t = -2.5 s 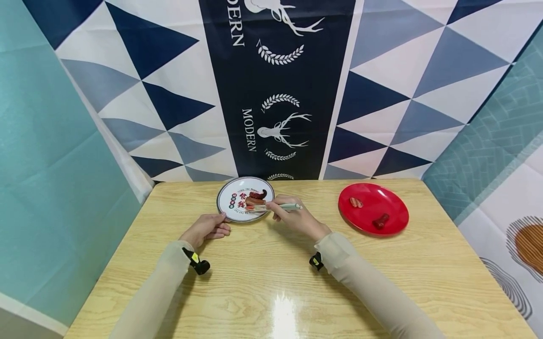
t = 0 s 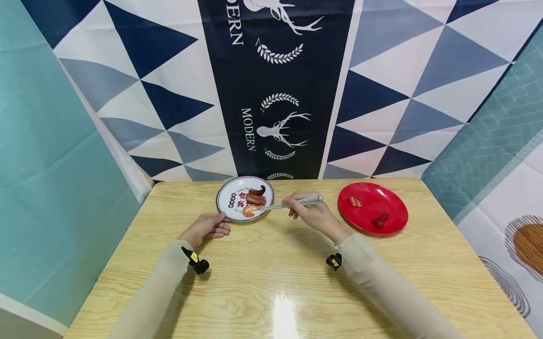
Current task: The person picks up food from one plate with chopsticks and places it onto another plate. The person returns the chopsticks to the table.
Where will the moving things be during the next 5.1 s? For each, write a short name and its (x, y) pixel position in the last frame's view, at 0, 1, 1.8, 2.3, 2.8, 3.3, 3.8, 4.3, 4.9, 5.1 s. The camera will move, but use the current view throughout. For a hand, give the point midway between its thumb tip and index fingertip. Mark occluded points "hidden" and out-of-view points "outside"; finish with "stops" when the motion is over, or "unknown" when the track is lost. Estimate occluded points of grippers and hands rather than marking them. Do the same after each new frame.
pale green chopsticks: (287, 205) (340, 202) (395, 205) (435, 214) (440, 218) (424, 218) (417, 214) (422, 213) (412, 216) (412, 215)
right hand: (292, 205) (341, 199) (396, 206) (432, 212) (436, 216) (424, 219) (415, 214) (419, 213) (413, 218) (413, 218)

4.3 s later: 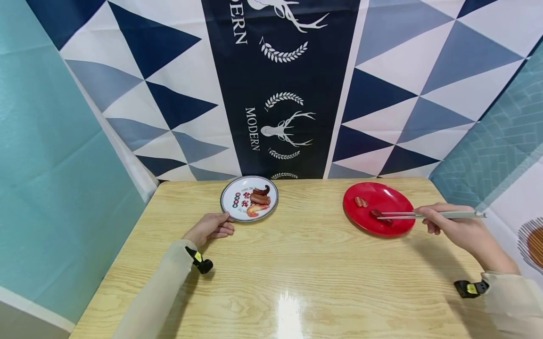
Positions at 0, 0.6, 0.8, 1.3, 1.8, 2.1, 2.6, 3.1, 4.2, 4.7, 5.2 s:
pale green chopsticks: (430, 215) (420, 217) (420, 217) (424, 216) (423, 215) (416, 219) (410, 217) (413, 214) (419, 215) (418, 205) (421, 198)
dark red meat piece: (381, 217) (381, 215) (380, 215) (381, 214) (369, 214) (369, 212) (364, 209) (366, 207) stops
right hand: (427, 214) (421, 219) (421, 219) (423, 212) (422, 214) (417, 222) (412, 219) (416, 210) (422, 208) (419, 199) (421, 191)

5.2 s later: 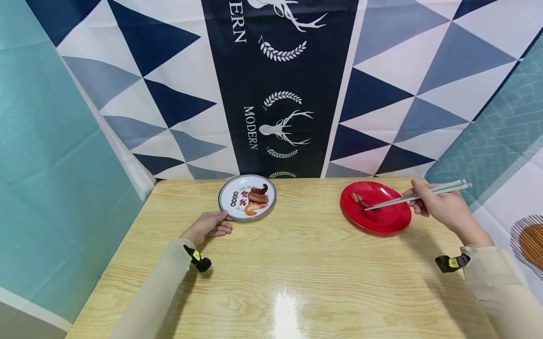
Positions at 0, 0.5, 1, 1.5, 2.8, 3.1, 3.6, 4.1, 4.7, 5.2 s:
pale green chopsticks: (417, 197) (410, 192) (401, 188) (391, 186) (370, 180) (366, 180) (357, 180) (349, 179) (337, 178) (329, 180)
dark red meat piece: (367, 207) (361, 201) (353, 197) (342, 195) (323, 188) (320, 187) (312, 186) (304, 186) (293, 186) (286, 188)
right hand: (417, 190) (412, 185) (403, 181) (392, 179) (371, 172) (368, 171) (360, 171) (352, 171) (339, 171) (332, 172)

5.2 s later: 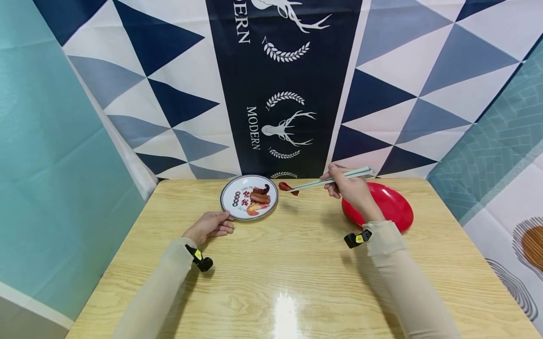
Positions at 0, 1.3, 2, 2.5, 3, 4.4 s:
pale green chopsticks: (331, 181) (311, 187) (306, 191) (296, 196) (287, 199) (273, 203)
dark red meat piece: (288, 188) (273, 194) (270, 196) (262, 200) (258, 205) (248, 205)
right hand: (334, 173) (314, 181) (309, 185) (300, 190) (292, 193) (277, 198)

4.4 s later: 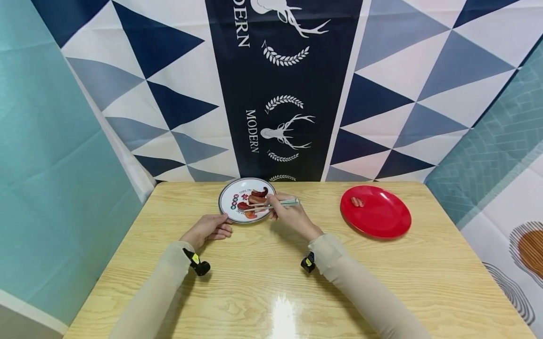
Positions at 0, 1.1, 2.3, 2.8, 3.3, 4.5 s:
pale green chopsticks: (271, 205) (282, 203) (300, 203) (347, 203) (397, 202) (412, 203)
right hand: (275, 201) (286, 198) (304, 196) (351, 194) (401, 194) (413, 201)

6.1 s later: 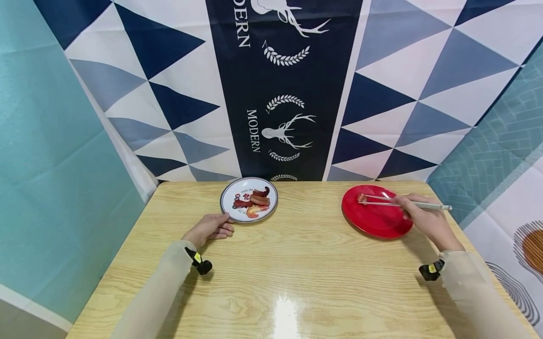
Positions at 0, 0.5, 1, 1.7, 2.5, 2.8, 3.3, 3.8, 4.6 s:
pale green chopsticks: (406, 203) (410, 203) (417, 204) (416, 203) (417, 203) (419, 204) (422, 202) (423, 199) (412, 202)
small striped pork belly piece: (362, 199) (365, 200) (369, 205) (369, 206) (368, 207) (371, 208) (371, 205) (370, 202) (364, 207)
right hand: (406, 201) (411, 198) (416, 200) (416, 198) (415, 198) (417, 198) (419, 196) (420, 193) (412, 195)

